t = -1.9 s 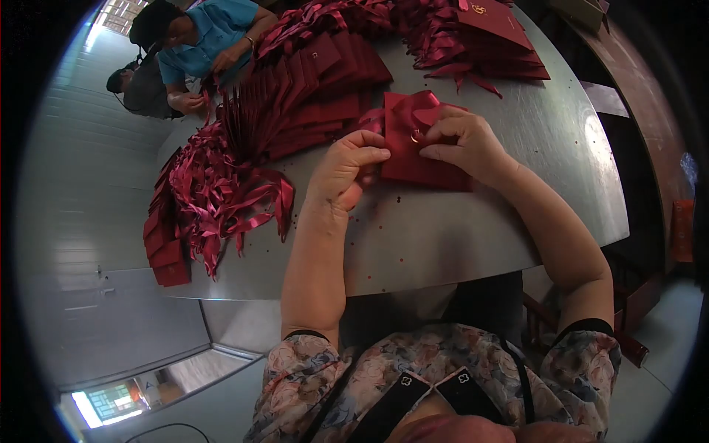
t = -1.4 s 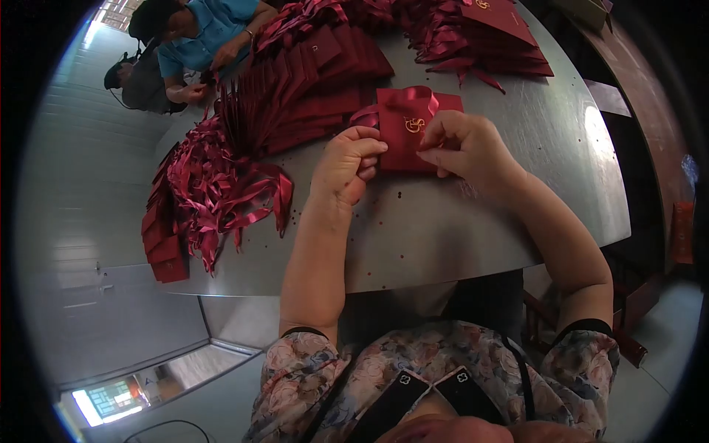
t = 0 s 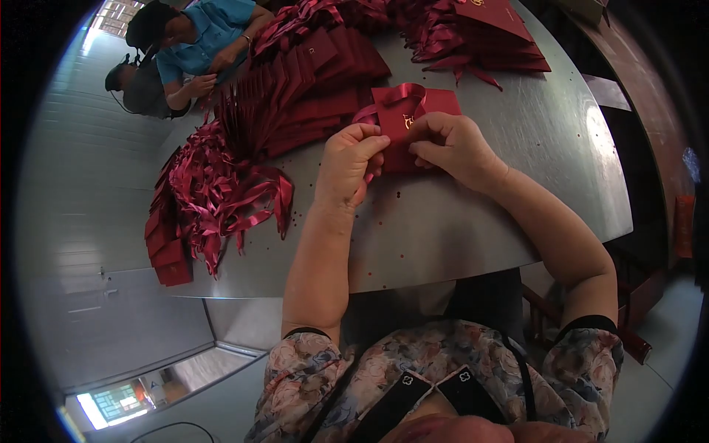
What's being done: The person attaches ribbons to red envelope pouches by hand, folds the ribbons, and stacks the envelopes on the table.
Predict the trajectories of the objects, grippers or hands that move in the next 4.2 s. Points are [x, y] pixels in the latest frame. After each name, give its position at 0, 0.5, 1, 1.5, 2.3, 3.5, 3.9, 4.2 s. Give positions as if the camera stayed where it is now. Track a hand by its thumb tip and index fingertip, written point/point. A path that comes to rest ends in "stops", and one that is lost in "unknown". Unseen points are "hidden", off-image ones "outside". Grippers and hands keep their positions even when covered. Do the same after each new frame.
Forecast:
red paper pouch with gold logo: [418, 128] [423, 128] [421, 129] [428, 131] [444, 133] [428, 134] [424, 137] [421, 142]
red satin ribbon: [408, 93] [406, 92] [404, 92] [411, 92] [435, 97] [426, 103] [422, 103] [415, 122]
left hand: [385, 134]/[381, 130] [398, 140]/[394, 129] [399, 141]/[396, 132] [395, 144]/[400, 137] [405, 157]/[411, 156] [392, 162]/[394, 154] [395, 161]/[395, 158] [386, 169]/[384, 165]
right hand: [416, 147]/[413, 143] [415, 141]/[413, 134] [413, 142]/[413, 137] [412, 150]/[411, 143] [450, 92]/[459, 102] [438, 105]/[429, 86] stops

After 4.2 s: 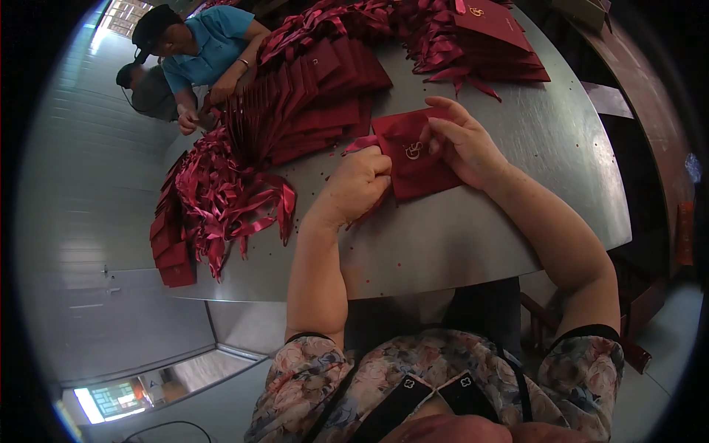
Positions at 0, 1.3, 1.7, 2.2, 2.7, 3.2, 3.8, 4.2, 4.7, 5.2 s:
red paper pouch with gold logo: [419, 154] [426, 146] [422, 148] [417, 159] [417, 157] [455, 194] [468, 199] [468, 202] [464, 220] [479, 246]
red satin ribbon: [405, 138] [387, 136] [381, 139] [375, 175] [399, 245] [399, 245] [399, 245] [399, 245] [395, 265] [411, 280]
left hand: [385, 180]/[383, 176] [360, 148]/[357, 147] [350, 160]/[346, 161] [330, 178]/[326, 178] [309, 159]/[307, 170] [318, 129]/[317, 144] [427, 162]/[411, 126] [447, 183]/[413, 128] [437, 173]/[406, 123] [339, 124]/[358, 127]
right hand: [433, 121]/[425, 102] [434, 117]/[422, 104] [439, 114]/[423, 104] [435, 112]/[418, 111] [433, 119]/[416, 120] [454, 257]/[455, 192] [462, 272]/[472, 201] [461, 287]/[464, 216] [458, 305]/[458, 237] [514, 270]/[492, 251]

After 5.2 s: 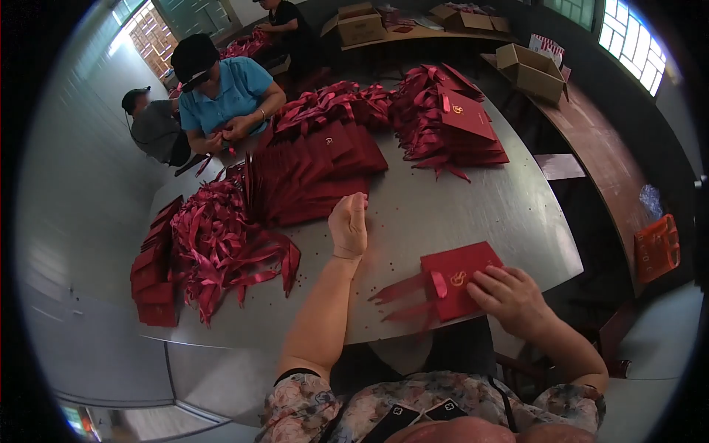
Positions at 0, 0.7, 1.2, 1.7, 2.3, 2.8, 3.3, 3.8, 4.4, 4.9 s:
red paper pouch with gold logo: [463, 280] [458, 113] [465, 115] stops
red satin ribbon: [431, 288] [436, 112] [443, 110] hidden hidden hidden [437, 116] stops
small stack of red paper pouches: hidden hidden hidden hidden hidden hidden [360, 150] [361, 152] [361, 167] [371, 188]
left hand: [356, 195]/[365, 200] [360, 194]/[367, 206] [360, 192]/[363, 210] [364, 194]/[366, 211] [367, 195]/[365, 216] [378, 200]/[369, 212] [378, 204]/[371, 211] [377, 207]/[370, 206] [368, 205]/[362, 202] [351, 199]/[336, 197]
right hand: [489, 299]/[472, 286] [474, 130]/[460, 119] [464, 132]/[464, 118] [426, 139]/[424, 113] [425, 139]/[426, 115] [419, 114]/[419, 96] [359, 134]/[379, 131] [358, 140]/[367, 142] [374, 159]/[386, 155] [387, 205]/[392, 208]

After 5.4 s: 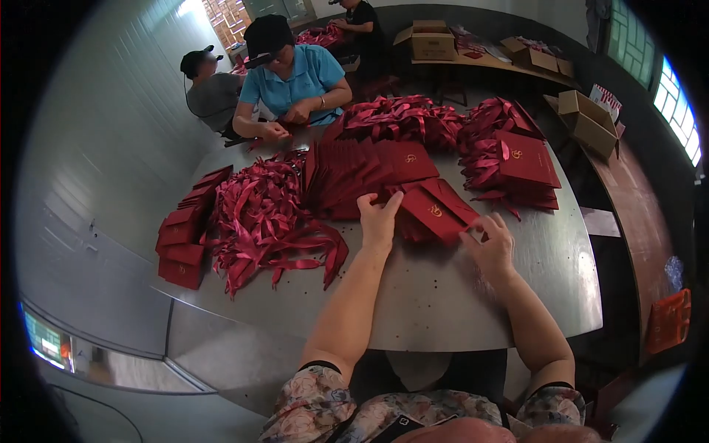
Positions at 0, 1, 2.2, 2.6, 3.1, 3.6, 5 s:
red paper pouch with gold logo: hidden [475, 226] [448, 288] [452, 288] [466, 289] [471, 285] [455, 310]
bunch of red satin ribbons: [323, 243] [323, 243] [323, 243] [324, 245] [515, 227] [541, 235] [519, 238]
left hand: [399, 199]/[378, 194] [423, 246]/[416, 204] [366, 249]/[349, 234] [346, 253]/[341, 248] [519, 213]/[518, 212] [444, 281]/[442, 272] [456, 252]/[458, 247]
right hand: [462, 235]/[469, 230] [462, 247]/[474, 214] [458, 301]/[453, 282] [450, 295]/[451, 280] [443, 298]/[452, 285] [482, 238]/[482, 230] [458, 255]/[457, 246]

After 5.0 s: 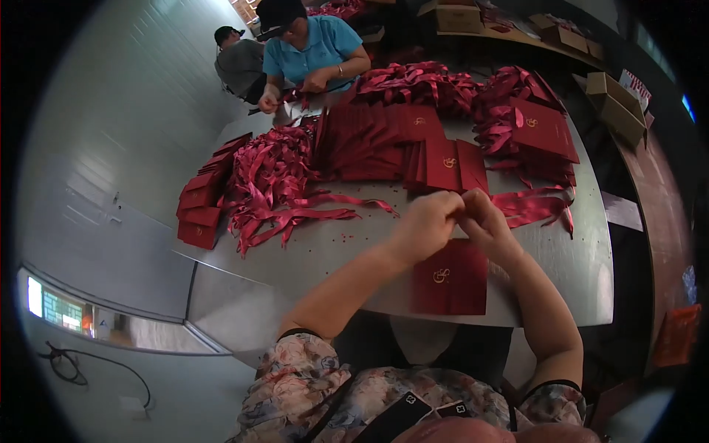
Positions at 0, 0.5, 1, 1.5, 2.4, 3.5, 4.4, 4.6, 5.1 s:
red paper pouch with gold logo: [450, 277] [451, 276] [451, 271] [456, 266] [448, 255] [436, 266] [444, 252] stops
red satin ribbon: [512, 221] [520, 231] stops
left hand: [454, 216]/[456, 210] [411, 245]/[409, 250] [417, 243]/[422, 240] [426, 231]/[430, 228] [416, 228]/[409, 213] [410, 232]/[412, 230] [414, 223]/[422, 220] stops
right hand: [459, 220]/[458, 210] [449, 249]/[447, 243] [449, 247]/[449, 241] [452, 241]/[453, 234] [443, 243]/[443, 235] [444, 252]/[442, 244] [444, 246]/[443, 239] [443, 242]/[444, 237] [443, 238]/[445, 233]

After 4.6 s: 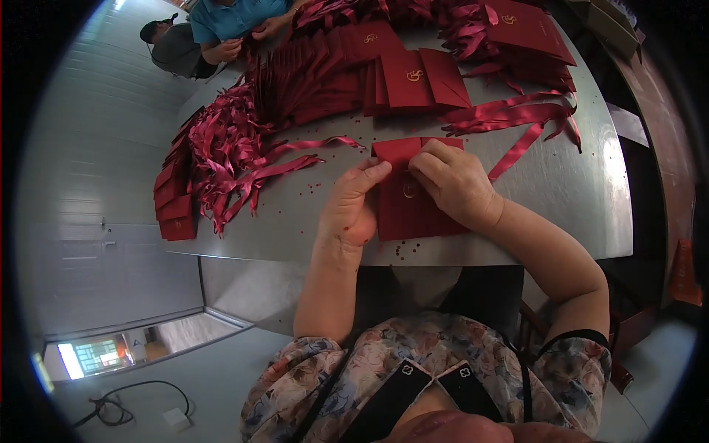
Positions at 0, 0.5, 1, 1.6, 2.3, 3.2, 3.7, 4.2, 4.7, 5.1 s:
red paper pouch with gold logo: [421, 188] [426, 187] [431, 185] [443, 186] [449, 191] [407, 190] [418, 187] [418, 193] stops
red satin ribbon: [514, 153] [516, 153] [517, 153] [520, 150] [520, 150] [452, 152] [417, 150] [398, 142] [400, 142] [404, 179]
left hand: [381, 161]/[388, 153] [380, 158]/[384, 154] [382, 156]/[386, 150] [409, 164]/[409, 157] [406, 165]/[412, 157] [356, 183]/[359, 180] [368, 181]/[368, 180] [369, 189]/[359, 178] [412, 184]/[408, 175] [384, 188]/[387, 187]
right hand: [420, 174]/[419, 167] [420, 168]/[420, 162] [422, 163]/[422, 157] [430, 169]/[432, 162] [427, 171]/[430, 164] [492, 154]/[482, 134] [426, 194]/[425, 187] [433, 147]/[414, 144] [435, 145]/[424, 120] [424, 178]/[421, 168]

